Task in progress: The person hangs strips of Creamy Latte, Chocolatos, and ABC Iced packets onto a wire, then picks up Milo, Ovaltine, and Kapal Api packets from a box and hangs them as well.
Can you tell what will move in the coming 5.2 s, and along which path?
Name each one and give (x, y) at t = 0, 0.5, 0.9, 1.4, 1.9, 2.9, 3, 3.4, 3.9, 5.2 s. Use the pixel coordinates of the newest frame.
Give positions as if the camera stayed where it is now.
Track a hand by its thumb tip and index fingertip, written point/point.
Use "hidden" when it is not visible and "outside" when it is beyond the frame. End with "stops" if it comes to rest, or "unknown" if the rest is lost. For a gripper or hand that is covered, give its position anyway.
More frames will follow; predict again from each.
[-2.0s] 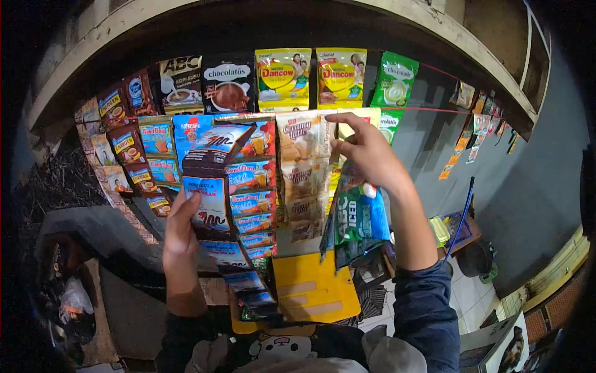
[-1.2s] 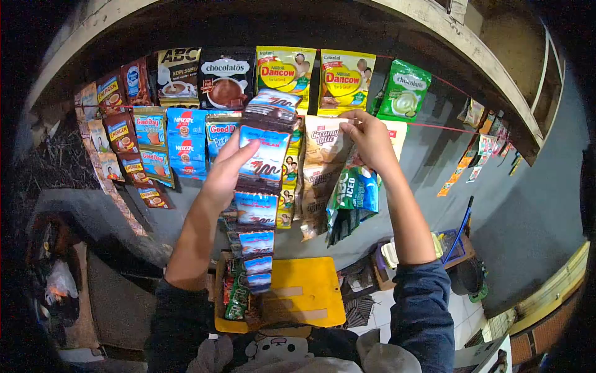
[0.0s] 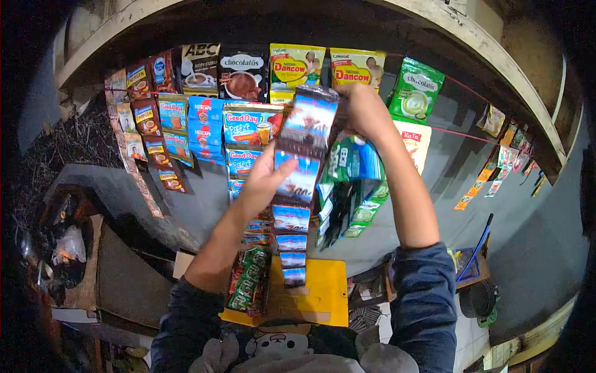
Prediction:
blue and black coffee sachet strip: (298, 182) (290, 172) (293, 171) (308, 177) (285, 175) (308, 176) (306, 175) stops
green and blue ABC Iced sachet strip: (350, 177) (355, 193) (359, 197) (355, 201) (356, 201) (341, 209) (344, 217) (382, 218) (366, 263) (425, 285)
beige Creamy Latte sachet strip: (335, 164) (335, 162) (341, 160) (345, 158) (343, 156) (334, 160) (344, 186) stops
left hand: (296, 159)/(298, 138) (313, 94)/(311, 90) (302, 109)/(289, 112) (298, 158)/(299, 154) (305, 96)/(293, 92) (308, 126)/(304, 112) (305, 136)/(303, 119) (311, 164)/(305, 140) (357, 258)/(364, 265) (419, 303)/(423, 291)
right hand: (345, 100)/(337, 92) (338, 125)/(344, 117) (352, 126)/(355, 119) (352, 128)/(356, 119) (349, 129)/(354, 119) (342, 133)/(349, 116) (368, 147)/(387, 127) (411, 159)/(430, 148) (416, 230)/(436, 221) (432, 263)/(434, 256)

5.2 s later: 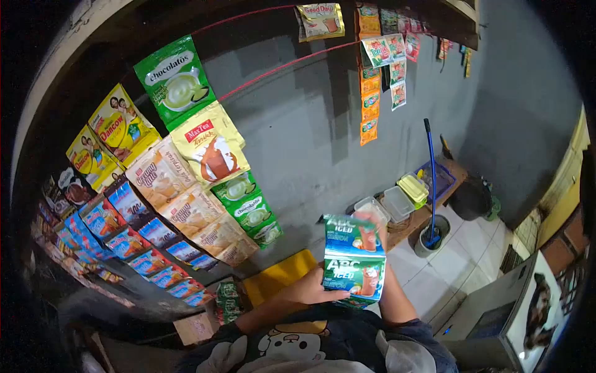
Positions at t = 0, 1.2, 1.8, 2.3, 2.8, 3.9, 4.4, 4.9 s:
green and blue ABC Iced sachet strip: (354, 261) (261, 123) (310, 104) (261, 114) (288, 90) (241, 45) (261, 103) (264, 115)
left hand: (348, 293)/(349, 274) outside/(228, 1) outside outside (180, 10)/(185, 4) (185, 1)/outside outside (244, 11)/(245, 16)
right hand: (357, 227)/(356, 217) (323, 17)/(319, 25) outside (288, 111)/(279, 109) (348, 134)/(364, 120) (278, 37)/(285, 25) (289, 57)/(286, 50) (295, 60)/(298, 44)

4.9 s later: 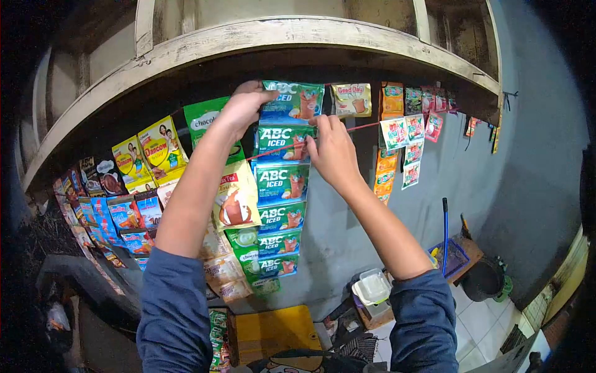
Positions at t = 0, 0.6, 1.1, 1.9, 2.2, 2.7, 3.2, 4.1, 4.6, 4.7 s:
green and blue ABC Iced sachet strip: (282, 179) (296, 186) (283, 201) stops
green Milo sachet strip: (217, 336) (217, 336) (217, 336) (217, 336) (217, 336) (217, 336) (217, 336) (234, 338) (232, 333) (232, 333)
open cardboard box of sachets: (221, 338) (221, 338) (221, 338) (221, 338) (221, 338) (217, 344) (223, 346) (246, 342) (254, 341) (254, 341)
left hand: (275, 87)/(277, 90) (228, 112)/(226, 96) (237, 152)/(224, 122) (232, 361)/(238, 363) (219, 351)/(221, 352) (216, 371)/(213, 365) (220, 367)/(214, 356) (228, 360)/(227, 358) (216, 354)/(223, 351) (217, 351)/(223, 351)
right hand: (313, 138)/(317, 123) (297, 139)/(309, 110) (285, 158)/(294, 124) (302, 347)/(300, 335) (259, 350)/(261, 338) (222, 370)/(225, 364) (241, 354)/(243, 355) (240, 366)/(242, 363) (254, 357)/(262, 357) (254, 356)/(263, 357)

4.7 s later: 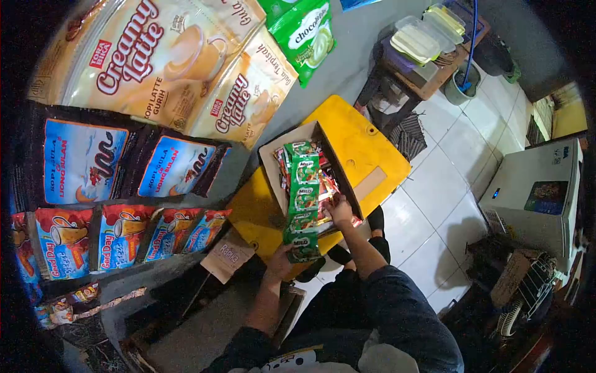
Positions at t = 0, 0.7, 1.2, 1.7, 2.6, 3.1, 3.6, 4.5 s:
green Milo sachet strip: (302, 200) (310, 205) (325, 266) outside hidden hidden hidden hidden
red and gold Good Day sachet strip: (327, 198) (332, 209) hidden hidden (501, 193) (531, 204) (563, 161) hidden
left hand: (292, 243)/(296, 233) (306, 254)/(305, 246) (320, 285)/(321, 276) (250, 277)/(299, 271) outside (508, 317)/(528, 220) (550, 267)/(547, 189) (560, 232)/(568, 172)
right hand: (327, 203)/(336, 197) (333, 229)/(330, 222) (348, 215)/(324, 219) (321, 361)/(317, 335) (488, 197)/(482, 188) (526, 187)/(512, 150) (552, 154)/(541, 132) (554, 129)/(556, 82)

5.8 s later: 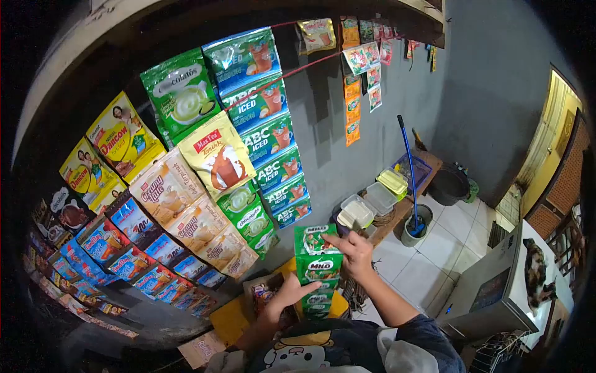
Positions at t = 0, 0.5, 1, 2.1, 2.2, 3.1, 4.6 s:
green Milo sachet strip: (319, 268) (320, 207) (307, 171) (249, 176) (259, 153) (289, 171) (94, 323)
red and gold Good Day sachet strip: hidden (362, 221) (366, 115) (338, 110) (331, 127) (333, 149) (289, 280)
left hand: (320, 283)/(320, 271) (322, 270)/(325, 265) (310, 248)/(310, 237) (216, 130)/(216, 104) (225, 88)/(228, 65) (270, 128)/(271, 118) (276, 286)/(275, 284)
right hand: (336, 248)/(328, 236) (316, 151)/(304, 139) (308, 63)/(301, 54) (303, 71)/(309, 66) (304, 69)/(306, 74) (283, 116)/(285, 115) (286, 247)/(287, 246)

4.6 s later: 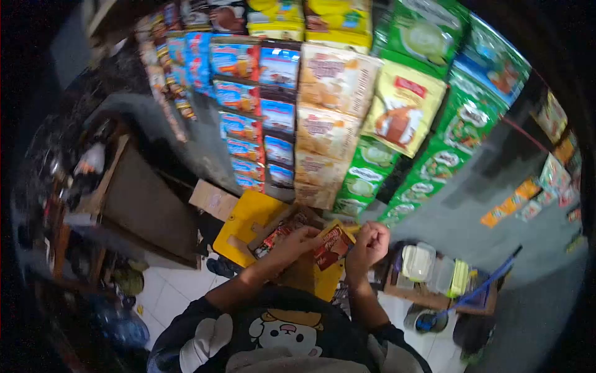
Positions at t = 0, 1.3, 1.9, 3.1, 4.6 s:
red and gold Good Day sachet strip: (332, 246) (127, 127) (128, 51) (125, 60) hidden
left hand: (320, 237)/(320, 234) (125, 129)/(129, 125) (114, 42)/(121, 31) (151, 110)/(143, 103) (281, 249)/(278, 245)
right hand: (365, 226)/(367, 226) (132, 115)/(126, 110) (142, 27)/(149, 23) (154, 135)/(153, 120) (295, 246)/(293, 249)

